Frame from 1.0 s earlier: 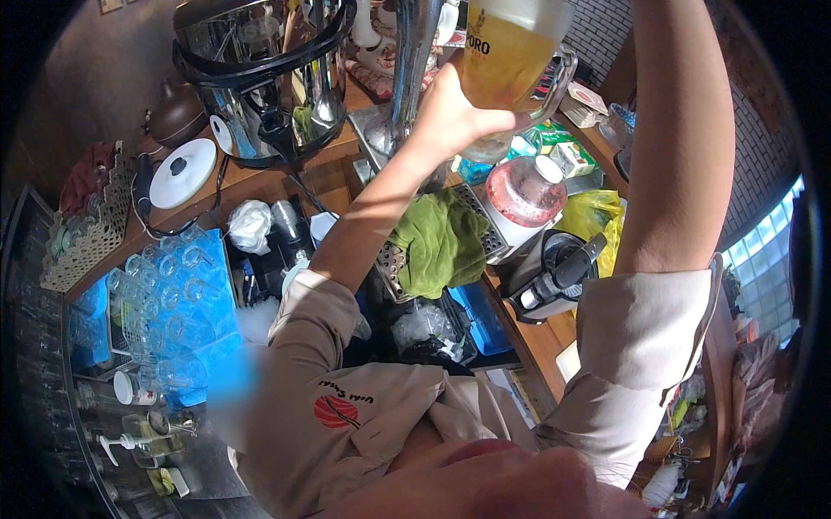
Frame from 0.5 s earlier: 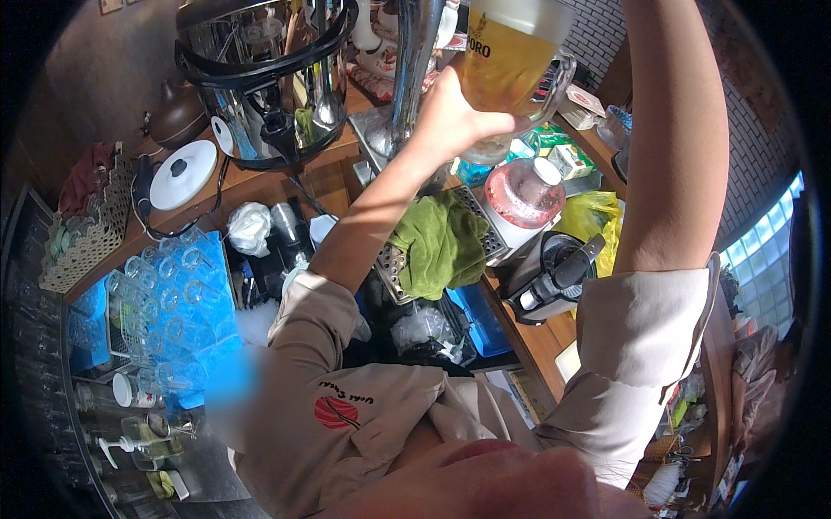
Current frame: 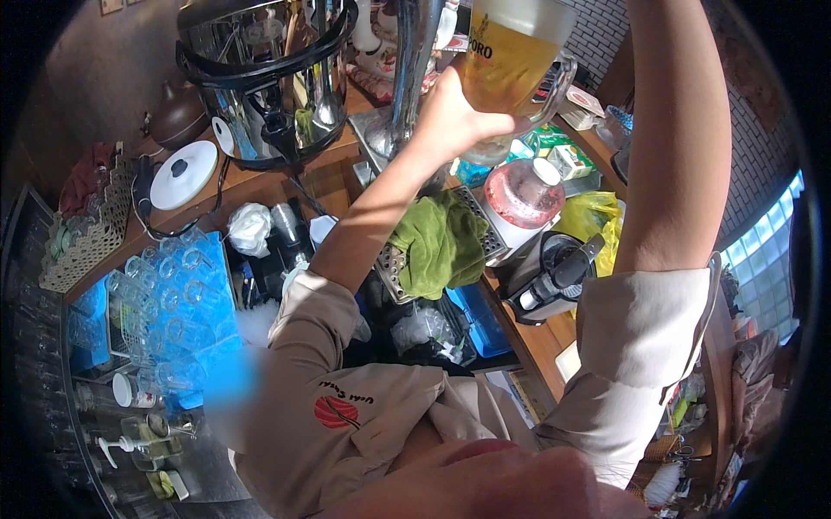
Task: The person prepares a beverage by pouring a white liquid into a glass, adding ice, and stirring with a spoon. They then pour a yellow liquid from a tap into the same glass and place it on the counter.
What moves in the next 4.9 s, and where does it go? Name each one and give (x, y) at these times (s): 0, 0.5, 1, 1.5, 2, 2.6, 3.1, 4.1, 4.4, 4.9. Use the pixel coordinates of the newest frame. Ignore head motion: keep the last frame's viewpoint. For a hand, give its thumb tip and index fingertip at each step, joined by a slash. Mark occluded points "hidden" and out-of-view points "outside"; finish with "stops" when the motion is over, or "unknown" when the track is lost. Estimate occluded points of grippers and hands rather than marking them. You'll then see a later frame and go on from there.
glass beer mug with handle: (505, 73) (506, 76) (510, 83) (527, 122) (597, 267) (684, 439) (718, 447) (745, 403) (744, 401) (735, 408)
left hand: (518, 124)/(507, 79) (520, 128)/(499, 78) (532, 137)/(513, 85) (548, 186)/(520, 122) (604, 335)/(611, 279) (657, 469)/(678, 442) (703, 444)/(727, 411) (701, 361)/(706, 356) (702, 361)/(705, 356) (702, 354)/(707, 350)

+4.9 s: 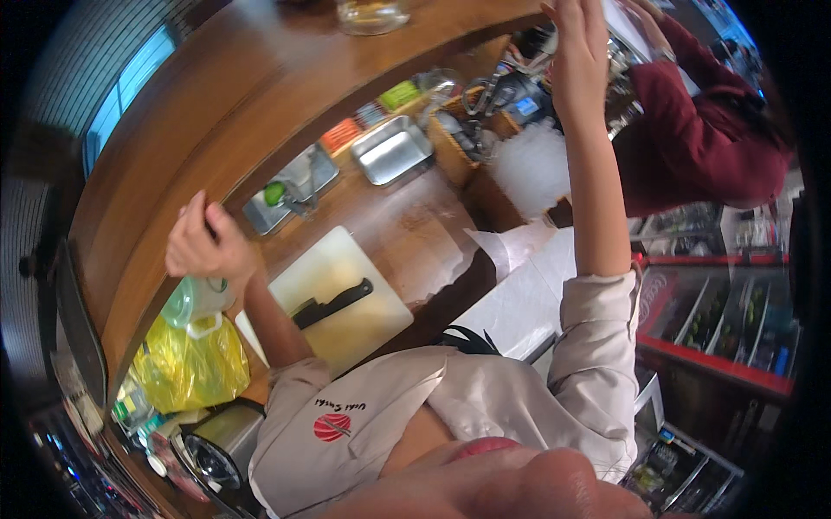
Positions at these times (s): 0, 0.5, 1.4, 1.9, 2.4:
left hand: (208, 202)/(196, 194) (148, 220)/(134, 229) (714, 351)/(720, 360) (700, 419)/(711, 420) (701, 397)/(714, 406)
right hand: outside (614, 267)/(613, 253) (626, 442)/(629, 441) (605, 479)/(606, 476) (607, 436)/(609, 428)

